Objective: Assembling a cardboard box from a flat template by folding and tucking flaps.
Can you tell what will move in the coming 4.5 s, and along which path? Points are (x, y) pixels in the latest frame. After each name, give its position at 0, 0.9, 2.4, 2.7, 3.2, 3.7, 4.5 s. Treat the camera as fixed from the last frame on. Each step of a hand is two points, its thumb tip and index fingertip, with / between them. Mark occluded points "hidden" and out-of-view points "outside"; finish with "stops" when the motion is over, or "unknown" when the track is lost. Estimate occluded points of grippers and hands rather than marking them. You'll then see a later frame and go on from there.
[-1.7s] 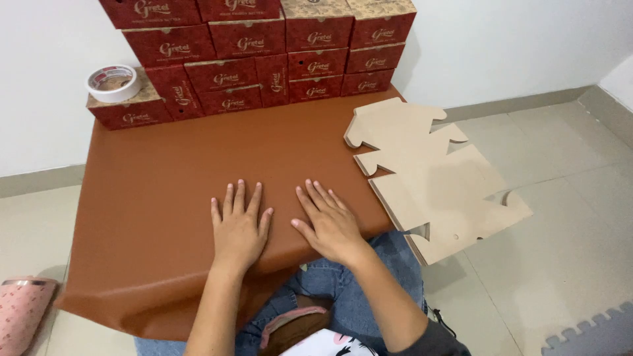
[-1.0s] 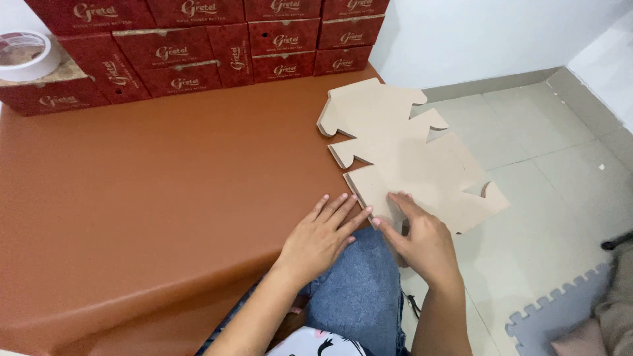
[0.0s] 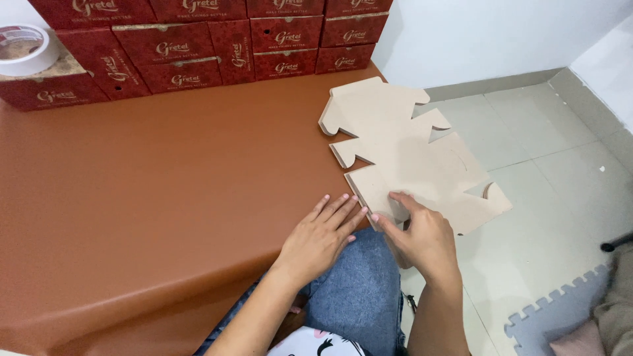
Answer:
cardboard box template with red printed side: (413, 164) (379, 158) (191, 187) (162, 192) (160, 196) (181, 189) (174, 191)
left hand: (355, 237)/(365, 211) (352, 239)/(345, 197) (249, 235)/(227, 180) (251, 221)/(204, 152) (239, 202)/(228, 166) (244, 204)/(226, 169) (244, 212)/(227, 164)
right hand: (378, 220)/(395, 200) (389, 211)/(385, 195) (308, 215)/(290, 197) (260, 224)/(251, 234) (252, 207)/(229, 190) (224, 157)/(225, 130) (252, 238)/(250, 200)

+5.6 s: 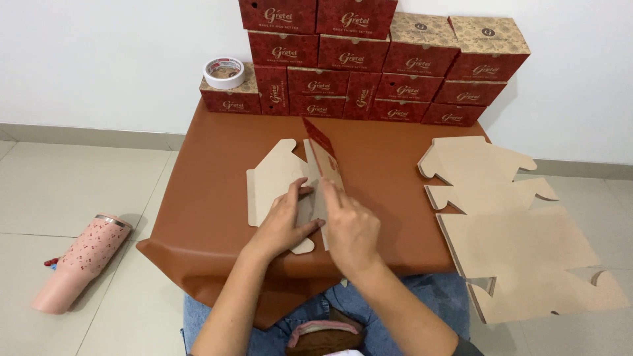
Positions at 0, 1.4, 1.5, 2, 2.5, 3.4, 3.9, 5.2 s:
cardboard box template with red printed side: (312, 193) (301, 195) (301, 195) (302, 196) (299, 194) (331, 182) (330, 182) (323, 206)
left hand: (316, 226)/(304, 179) (299, 211)/(295, 186) (298, 212)/(295, 186) (275, 211)/(248, 187) (270, 212)/(248, 174) (293, 210)/(243, 185) (283, 197)/(245, 155) (272, 200)/(264, 196)
right hand: (337, 202)/(323, 181) (304, 191)/(311, 164) (303, 227)/(308, 191) (289, 227)/(302, 200) (314, 204)/(327, 184) (342, 197)/(352, 183) (377, 184)/(376, 179) (362, 201)/(369, 187)

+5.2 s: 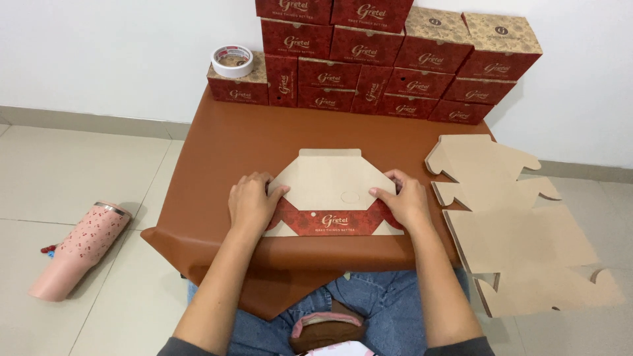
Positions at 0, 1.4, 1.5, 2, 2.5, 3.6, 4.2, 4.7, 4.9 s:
cardboard box template with red printed side: (332, 200) (334, 203) (332, 203) (334, 201) (333, 199) (290, 200) (310, 200) (312, 200) (317, 199)
left hand: (283, 192)/(274, 187) (313, 199)/(311, 164) (314, 199)/(309, 165) (315, 195)/(301, 163) (311, 180)/(304, 147) (184, 209)/(185, 210) (253, 217)/(252, 168) (303, 242)/(301, 209) (293, 238)/(291, 208)
right hand: (372, 196)/(379, 182) (361, 189)/(353, 167) (351, 185)/(349, 167) (324, 186)/(313, 162) (381, 208)/(388, 180) (370, 204)/(370, 198) (375, 230)/(383, 206) (379, 226)/(360, 189) (311, 241)/(311, 213)

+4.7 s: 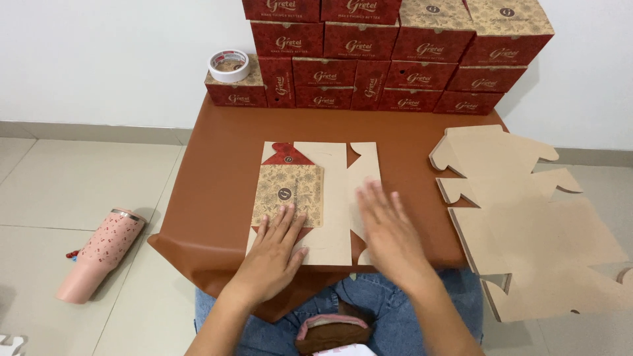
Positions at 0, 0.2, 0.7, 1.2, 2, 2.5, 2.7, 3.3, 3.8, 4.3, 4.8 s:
cardboard box template with red printed side: (312, 203) (317, 202) (317, 203) (317, 205) (298, 198) (307, 197) (308, 194) (304, 189) (303, 193) (304, 192) (326, 195)
left hand: (304, 246)/(301, 213) (293, 243)/(291, 211) (292, 173)/(278, 150) (306, 249)/(280, 201) (278, 228)/(270, 190) (318, 230)/(325, 206) (302, 220)/(315, 207) (310, 218)/(320, 204) (287, 219)/(307, 199) (277, 253)/(287, 224) (301, 227)/(306, 192)
right hand: (382, 227)/(361, 190) (311, 246)/(311, 216) (311, 246)/(309, 218) (325, 285)/(328, 228) (382, 221)/(386, 195) (349, 277)/(360, 226) (367, 250)/(361, 231) (364, 223)/(359, 205) (298, 245)/(306, 213) (313, 245)/(314, 216) (336, 262)/(330, 231)

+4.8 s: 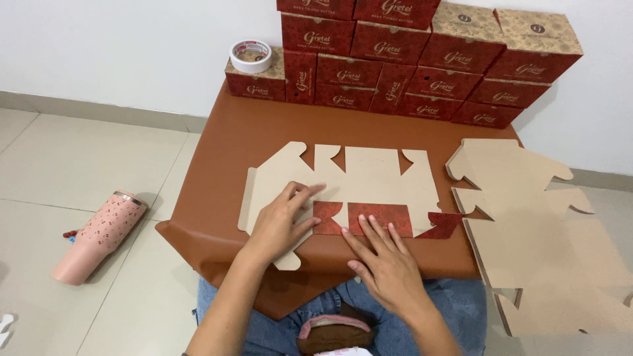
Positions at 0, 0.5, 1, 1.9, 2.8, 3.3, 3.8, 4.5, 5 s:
cardboard box template with red printed side: (343, 193) (343, 194) (332, 193) (322, 188) (318, 192) (309, 191) (308, 190) (303, 194) (300, 192)
left hand: (316, 223)/(324, 189) (313, 222)/(320, 211) (281, 227)/(290, 185) (299, 215)/(301, 186) (306, 216)/(300, 188) (337, 224)/(330, 195) (334, 224)/(325, 192) (331, 214)/(320, 179) (338, 222)/(328, 193)
right hand: (349, 261)/(344, 229) (318, 265)/(317, 225) (423, 247)/(440, 211) (325, 290)/(327, 254) (392, 215)/(406, 180) (359, 250)/(368, 219) (369, 261)/(379, 230) (369, 208)/(354, 196) (328, 184)/(325, 167)

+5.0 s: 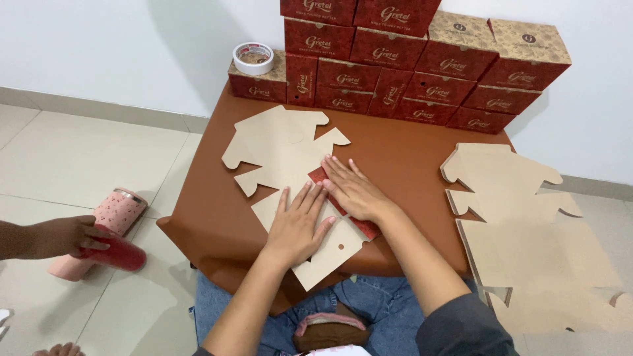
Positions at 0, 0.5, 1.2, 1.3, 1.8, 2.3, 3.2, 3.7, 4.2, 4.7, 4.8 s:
cardboard box template with red printed side: (300, 190) (299, 190) (297, 191) (297, 190) (305, 191) (311, 200) (309, 197) (316, 193) (315, 201) (322, 198) (325, 198)
left hand: (336, 218)/(326, 191) (335, 219)/(325, 191) (335, 218)/(325, 192) (334, 218)/(324, 192) (331, 219)/(326, 194) (323, 192)/(318, 178) (323, 182)/(298, 153) (323, 173)/(293, 151) (286, 217)/(296, 182) (306, 260)/(308, 235) (311, 265)/(314, 234)
right hand: (327, 182)/(324, 166) (337, 144)/(347, 137) (306, 163)/(304, 146) (312, 172)/(309, 152) (375, 152)/(365, 142) (382, 169)/(363, 174) (306, 113)/(304, 123) (369, 145)/(361, 122) (353, 290)/(349, 257) (381, 275)/(376, 255) (388, 271)/(381, 259)

